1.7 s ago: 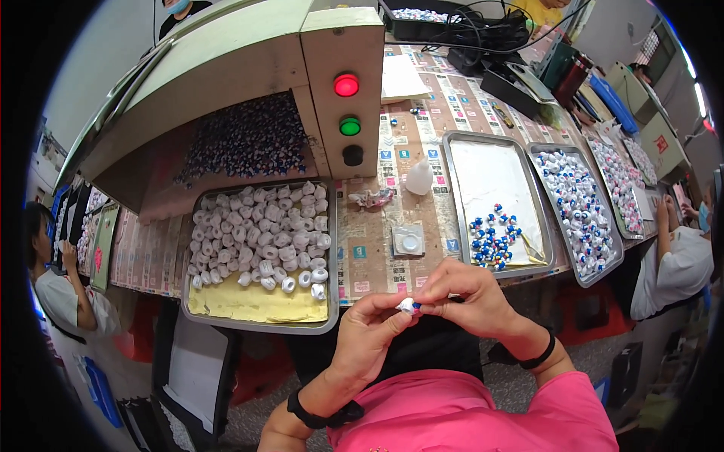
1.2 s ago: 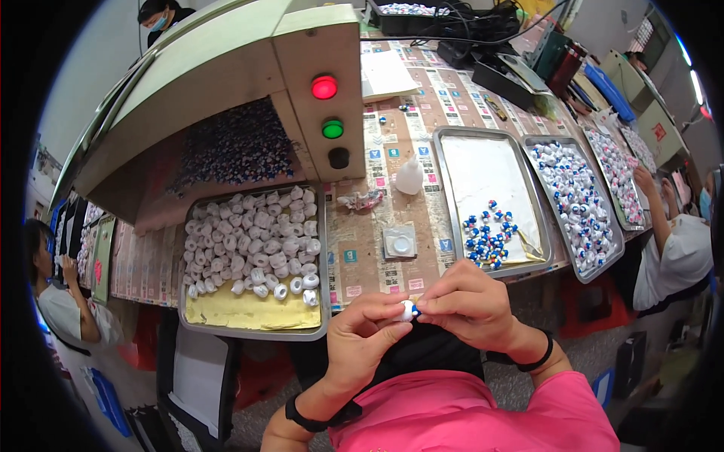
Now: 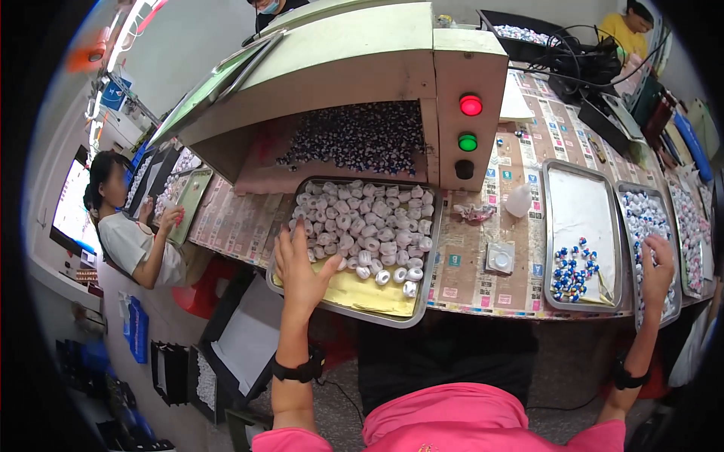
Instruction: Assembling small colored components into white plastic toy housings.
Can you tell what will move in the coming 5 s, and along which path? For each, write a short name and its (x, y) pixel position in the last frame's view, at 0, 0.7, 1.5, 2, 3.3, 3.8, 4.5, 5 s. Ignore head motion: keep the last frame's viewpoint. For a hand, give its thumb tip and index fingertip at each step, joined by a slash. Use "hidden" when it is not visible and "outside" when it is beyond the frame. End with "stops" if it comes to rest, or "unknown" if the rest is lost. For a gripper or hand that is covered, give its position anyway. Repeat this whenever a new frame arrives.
white plastic toy housing: hidden (320, 249) (455, 307) (472, 304) (480, 302) (480, 300) (486, 310) (500, 308)
white plastic toy housing: hidden hidden (443, 320) (457, 320) hidden hidden (463, 317) (475, 312)
white plastic toy housing: hidden hidden (429, 341) (445, 335) (455, 331) (456, 330) (459, 332) (461, 334)
small blue and red component: hidden hidden hidden hidden hidden (499, 286) (494, 314) (509, 306)
left hand: (335, 258)/(302, 223) (324, 251)/(321, 243) (446, 304)/(463, 295) (464, 307)/(476, 287) (473, 305)/(483, 290) (473, 306)/(481, 291) (484, 317)/(490, 300) (494, 313)/(503, 303)
right hand: (648, 249)/(650, 243) (586, 276)/(587, 268) (562, 257)/(558, 249) (554, 264)/(552, 254) (511, 264)/(508, 258) (507, 289)/(507, 281) (504, 315)/(502, 307) (516, 306)/(511, 297)

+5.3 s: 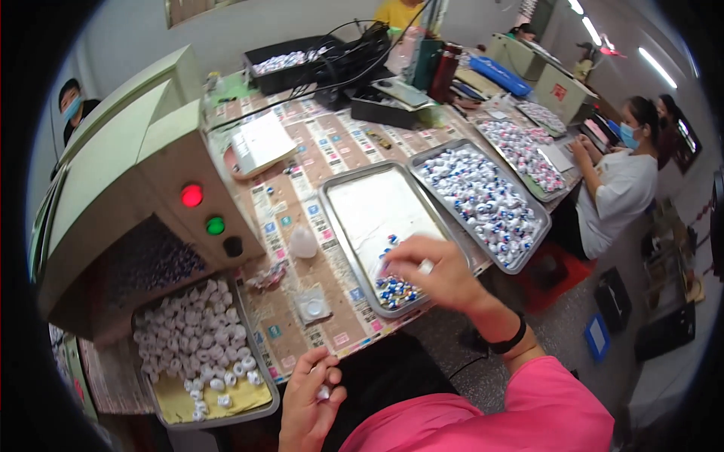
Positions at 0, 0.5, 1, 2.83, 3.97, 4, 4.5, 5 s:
white plastic toy housing: (323, 370) (325, 376) (329, 372) (322, 359) (489, 181) (489, 181) hidden hidden
white plastic toy housing: (324, 392) (326, 399) hidden hidden (319, 381) (319, 379) (324, 372) (315, 378)
left hand: (319, 365)/(325, 350) (328, 379)/(330, 363) (317, 374)/(327, 355) (319, 369)/(319, 347) (323, 385)/(321, 366) (324, 385)/(321, 365) (322, 377)/(324, 354) (309, 378)/(313, 362)
right hand: (394, 271)/(389, 263) (490, 181)/(488, 177) (394, 253)/(389, 249) (335, 354)/(327, 346) (483, 181)/(483, 174) (487, 179)/(486, 172) (411, 242)/(404, 234) (396, 250)/(389, 242)

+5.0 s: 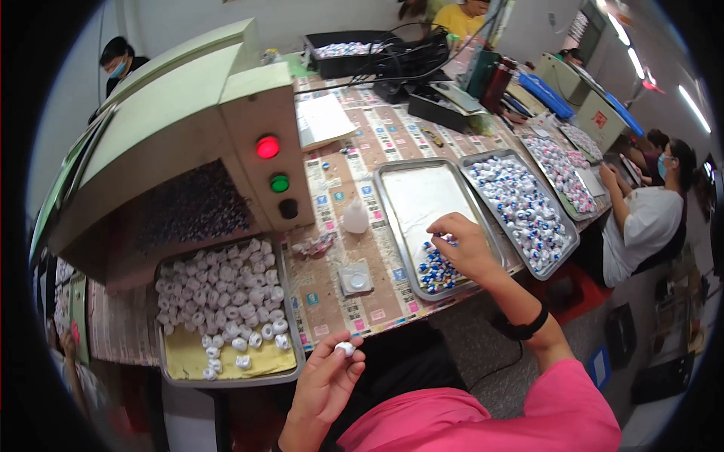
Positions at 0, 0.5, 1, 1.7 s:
white plastic toy housing: (344, 350) (344, 341) (347, 341) (354, 331)
small blue and red component: hidden hidden (361, 272) (361, 300)
left hand: (339, 350)/(345, 335) (327, 340)/(338, 324) (341, 345)/(343, 327) (345, 337)/(349, 320)
right hand: (438, 240)/(433, 232) (387, 285)/(378, 273) (368, 274)/(364, 268) (368, 302)/(361, 293)

